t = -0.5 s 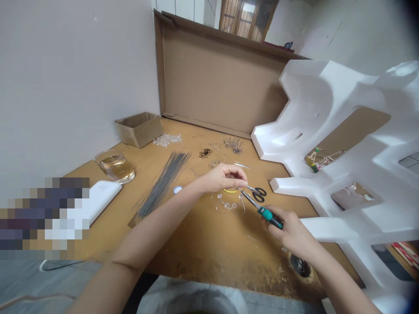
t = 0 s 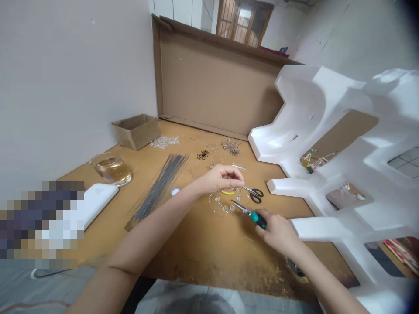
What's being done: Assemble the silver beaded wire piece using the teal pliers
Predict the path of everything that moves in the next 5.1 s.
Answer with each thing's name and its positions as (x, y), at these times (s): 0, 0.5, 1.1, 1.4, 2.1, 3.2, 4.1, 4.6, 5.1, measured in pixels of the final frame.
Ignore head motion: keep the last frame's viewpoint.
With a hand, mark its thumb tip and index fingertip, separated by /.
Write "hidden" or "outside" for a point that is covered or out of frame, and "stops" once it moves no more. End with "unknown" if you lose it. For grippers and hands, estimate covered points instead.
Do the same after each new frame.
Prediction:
teal-handled pliers: (253, 216) (246, 225) (249, 225) (249, 225) (249, 225) (259, 212) (273, 211) (277, 202) (276, 196)
silver beaded wire piece: (227, 198) (234, 199) (237, 197) (237, 197) (235, 197) (223, 185) (224, 193) (225, 197) (226, 199)
left hand: (245, 185)/(240, 185) (248, 186)/(244, 187) (247, 180)/(242, 181) (248, 181)/(243, 183) (246, 175)/(241, 178) (234, 162)/(230, 167) (240, 174)/(236, 177) (241, 180)/(237, 184) (243, 181)/(245, 185)
right hand: (259, 225)/(254, 219) (244, 216)/(243, 201) (246, 195)/(243, 192) (249, 193)/(246, 191) (247, 198)/(241, 196) (259, 219)/(248, 213) (278, 221)/(258, 213) (280, 207)/(271, 188) (281, 201)/(270, 183)

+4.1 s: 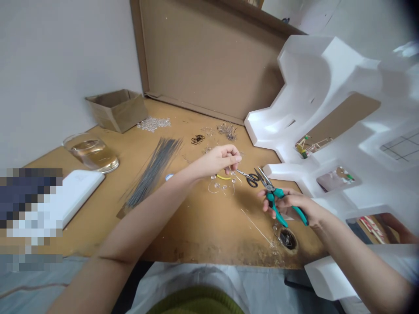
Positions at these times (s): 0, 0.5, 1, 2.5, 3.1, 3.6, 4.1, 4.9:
teal-handled pliers: (274, 194) (279, 186) (279, 180) (274, 182) (281, 186) (272, 190) (264, 193) (246, 205)
silver beaded wire piece: (225, 178) (226, 183) (228, 184) (227, 185) (236, 181) (236, 179) (232, 179) (233, 174)
left hand: (242, 159)/(238, 161) (244, 164)/(239, 168) (246, 165)/(248, 170) (245, 166)/(241, 171) (248, 164)/(244, 166) (249, 164)/(245, 166) (250, 160)/(246, 163) (242, 149)/(238, 153)
right hand: (279, 204)/(258, 197) (281, 190)/(273, 173) (282, 185)/(273, 167) (283, 180)/(271, 170) (283, 196)/(271, 185) unknown

